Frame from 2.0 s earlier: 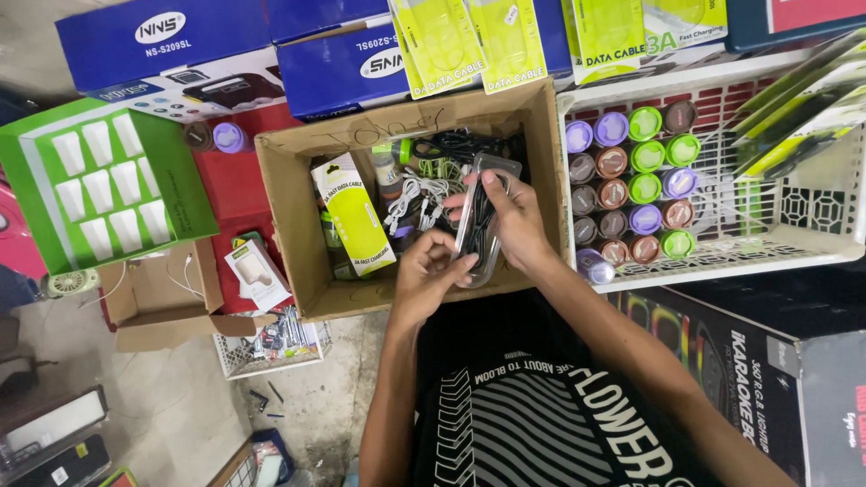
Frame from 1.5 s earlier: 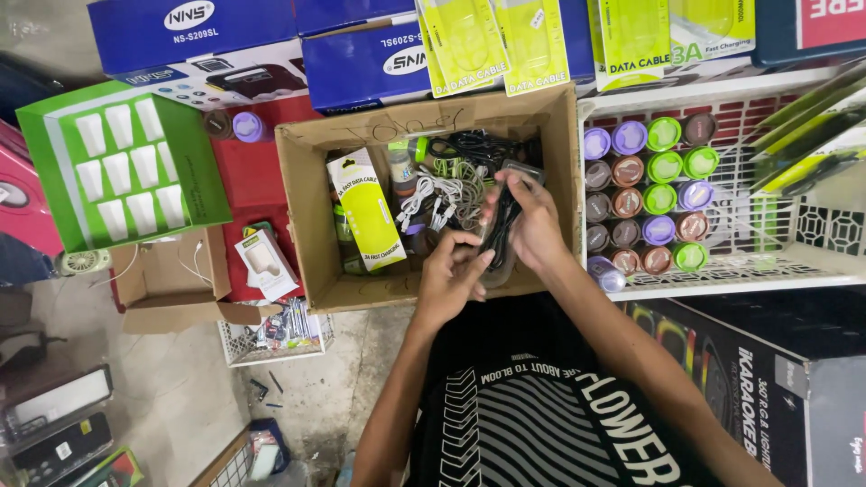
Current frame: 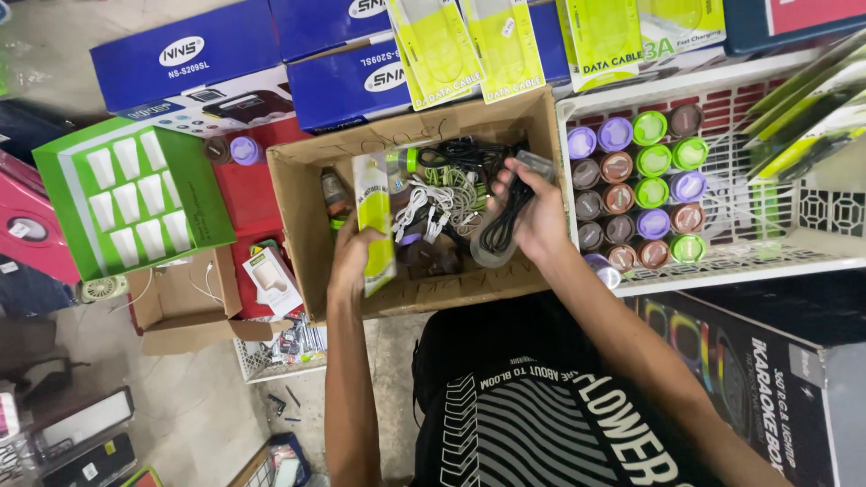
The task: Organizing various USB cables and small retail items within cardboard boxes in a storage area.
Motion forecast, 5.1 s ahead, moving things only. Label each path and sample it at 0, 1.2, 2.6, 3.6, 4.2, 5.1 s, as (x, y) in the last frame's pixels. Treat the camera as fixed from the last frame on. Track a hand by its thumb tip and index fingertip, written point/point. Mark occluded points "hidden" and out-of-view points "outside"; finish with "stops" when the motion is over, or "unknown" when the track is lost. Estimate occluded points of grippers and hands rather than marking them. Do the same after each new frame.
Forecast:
black cable in clear plastic blister: (510, 211) (506, 161) (506, 158) (490, 171) (503, 160) (502, 162)
yellow '3A fast charging' backing card: (375, 223) (439, 227) (447, 228) (445, 219) (431, 246) (471, 282)
left hand: (379, 234)/(373, 203) (465, 246)/(448, 193) (472, 251)/(448, 182) (462, 242)/(439, 178) (435, 235)/(450, 218) (471, 279)/(476, 262)
right hand: (522, 168)/(508, 163) (523, 123)/(513, 117) (511, 130)/(501, 123) (492, 135)/(487, 131) (562, 125)/(524, 80) (501, 120)/(512, 80)

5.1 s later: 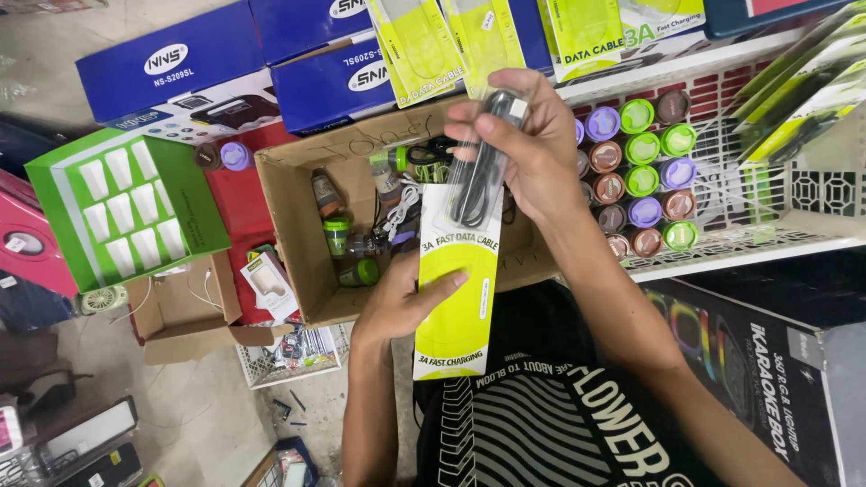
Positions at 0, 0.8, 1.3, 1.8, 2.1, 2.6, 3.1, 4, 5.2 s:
black cable in clear plastic blister: (486, 160) (476, 171) (470, 191) (466, 206) (463, 222) (451, 266) (473, 212) (821, 146) (789, 147)
yellow '3A fast charging' backing card: (456, 281) (458, 292) (457, 297) (456, 294) (456, 293) (439, 245) (465, 198) (830, 138) (794, 138)
left hand: (462, 278)/(467, 261) (460, 295)/(469, 275) (458, 294)/(466, 276) (449, 278)/(460, 272) (424, 251)/(455, 262) (403, 218)/(432, 220) (482, 219)/(469, 197) (533, 242)/(532, 226) (373, 259)/(372, 247)
right hand: (482, 118)/(492, 77) (461, 134)/(473, 97) (450, 158)/(467, 125) (445, 178)/(460, 144) (439, 197)/(454, 137) (433, 246)/(449, 153) (478, 248)/(505, 175) (796, 157)/(845, 150) (449, 214)/(442, 198)

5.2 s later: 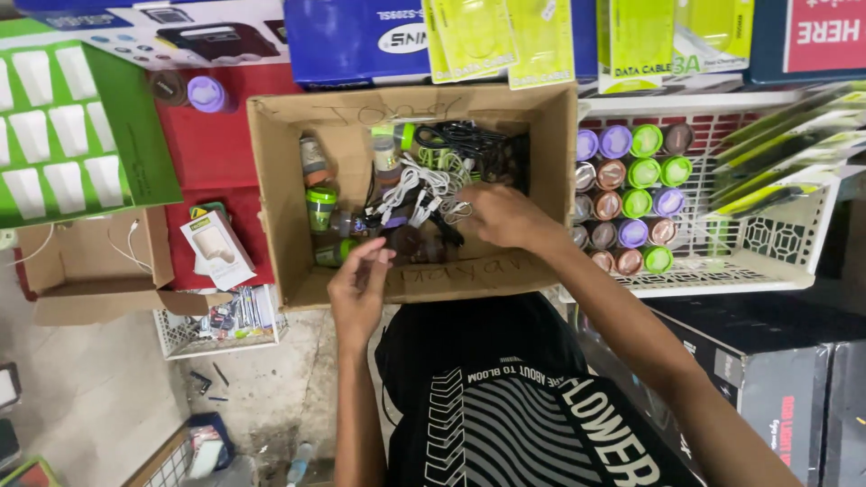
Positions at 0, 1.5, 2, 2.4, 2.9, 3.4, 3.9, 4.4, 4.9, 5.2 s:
coiled white USB cable: (436, 196) (472, 252) (573, 111) (546, 38) (552, 192) (492, 289) (490, 275) (513, 209) (555, 220) (518, 251)
yellow and white 'data cable' backing card: (539, 30) (539, 30) (539, 30) (539, 3) (495, 114) (425, 208) (458, 223) (484, 275) (471, 243) (441, 302)
clear plastic blister with price sticker: (540, 35) (540, 35) (540, 35) (540, 8) (495, 114) (430, 212) (462, 215) (472, 117) (525, 139) (454, 202)
left hand: (385, 255)/(383, 241) (475, 246)/(468, 240) (439, 254)/(438, 242) (434, 264)/(436, 252) (432, 236)/(442, 207) (365, 199)/(430, 151) (404, 201)/(477, 175) (455, 240)/(491, 227) (462, 234)/(462, 223) (409, 236)/(436, 259)
right hand: (468, 215)/(462, 198) (471, 271)/(458, 246) (543, 112)/(555, 119) (540, 45)/(566, 37) (529, 188)/(547, 166) (471, 282)/(492, 247) (474, 269)/(494, 233) (488, 204)/(512, 174) (543, 192)/(529, 163) (509, 232)/(471, 236)

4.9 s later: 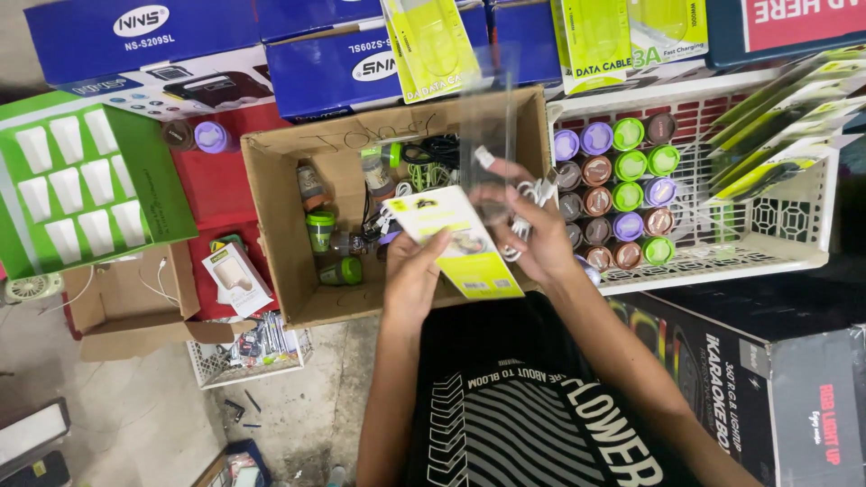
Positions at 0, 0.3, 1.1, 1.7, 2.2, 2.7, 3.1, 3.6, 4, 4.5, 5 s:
coiled white USB cable: (525, 216) (496, 250) (423, 218) (472, 265) (520, 197) (516, 185) (514, 184) (504, 189) (494, 198) (493, 190) (508, 183)
yellow and white 'data cable' backing card: (455, 246) (418, 303) (426, 294) (430, 311) (430, 292) (466, 290) (474, 280) (454, 282) (389, 285) (466, 289) (460, 283)
clear plastic blister with price sticker: (487, 142) (427, 208) (410, 209) (468, 261) (524, 191) (520, 176) (517, 179) (506, 182) (500, 193) (501, 185) (508, 182)
left hand: (444, 238)/(445, 228) (381, 244)/(408, 263) (394, 245)/(417, 253) (425, 263)/(479, 228) (415, 247)/(443, 239) (468, 257)/(464, 236) (476, 253)/(464, 252) (441, 254)/(447, 251) (341, 254)/(410, 208) (489, 321)/(443, 213) (500, 306)/(451, 207)
right hand: (509, 190)/(496, 164) (484, 232)/(449, 239) (438, 256)/(447, 192) (464, 259)/(438, 224) (516, 162)/(518, 136) (508, 159)/(514, 130) (508, 175)/(496, 147) (481, 229)/(465, 173) (482, 224)/(479, 171) (478, 216)/(476, 177) (473, 206)/(478, 183)

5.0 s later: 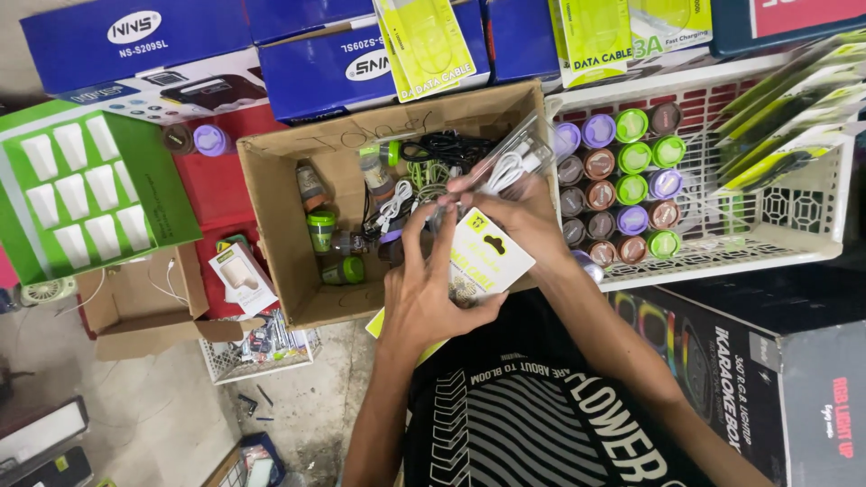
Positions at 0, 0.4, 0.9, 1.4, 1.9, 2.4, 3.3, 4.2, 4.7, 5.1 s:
coiled white USB cable: (503, 174) (498, 184) (495, 181) (510, 172) (507, 185) (491, 195) (486, 220) (428, 266) (433, 291) (437, 254)
yellow and white 'data cable' backing card: (453, 277) (389, 267) (430, 267) (434, 257) (431, 257) (427, 257) (427, 270) (421, 277) (426, 278) (424, 243)
clear plastic blister with price sticker: (502, 173) (499, 181) (499, 175) (509, 170) (508, 179) (494, 191) (486, 219) (425, 269) (430, 283) (430, 247)
left hand: (497, 299)/(445, 200) (356, 238)/(393, 192) (462, 264)/(422, 201) (494, 282)/(462, 206) (493, 275)/(471, 204) (482, 271)/(467, 204) (479, 281)/(469, 221) (373, 220)/(425, 189) (375, 218)/(412, 195) (385, 228)/(403, 173)
right hand: (468, 199)/(473, 174) (471, 192)/(479, 165) (471, 188)/(482, 162) (476, 201)/(480, 181) (514, 171)/(478, 189) (496, 196)/(451, 207) (532, 183)/(457, 201) (458, 239)/(467, 178) (435, 275)/(420, 239) (447, 285)/(468, 191)

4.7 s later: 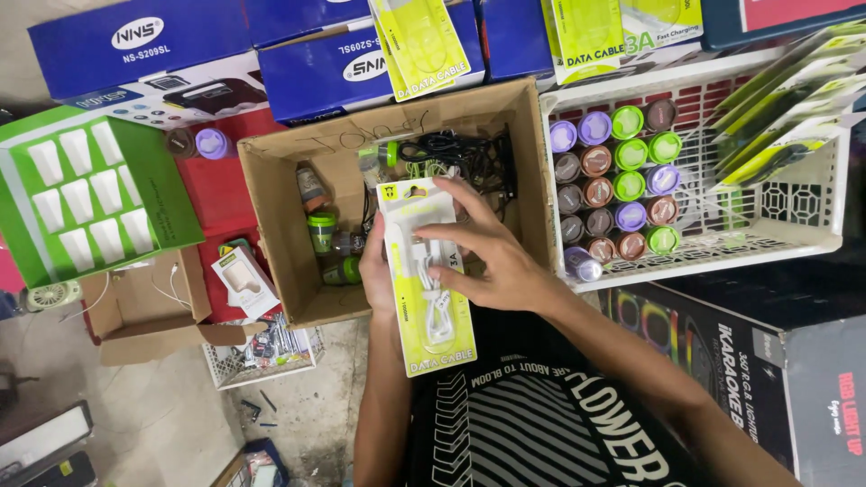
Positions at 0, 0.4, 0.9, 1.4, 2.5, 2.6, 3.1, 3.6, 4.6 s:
coiled white USB cable: (434, 289) (438, 252) (705, 164) hidden hidden hidden hidden hidden hidden
yellow and white 'data cable' backing card: (428, 276) (447, 232) (777, 142) (821, 168) outside outside (865, 142) (844, 144) (749, 142)
clear plastic blister with price sticker: (432, 281) (454, 236) (776, 147) (822, 174) outside outside (863, 148) (842, 150) (750, 148)
left hand: (377, 218)/(413, 194) (387, 226)/(403, 172) (536, 246)/(500, 190) (550, 249)/(541, 216) (826, 187)/(789, 116) (821, 190)/(779, 120) (832, 179)/(782, 104) (806, 179)/(770, 126) (436, 189)/(438, 191)
right hand: (436, 272)/(421, 236) (449, 283)/(468, 189) (664, 204)/(692, 185) (780, 185)/(801, 188) (808, 174)/(821, 165) (798, 173)/(824, 162) (768, 183)/(801, 183) (757, 187)/(793, 185) (560, 219)/(568, 203)

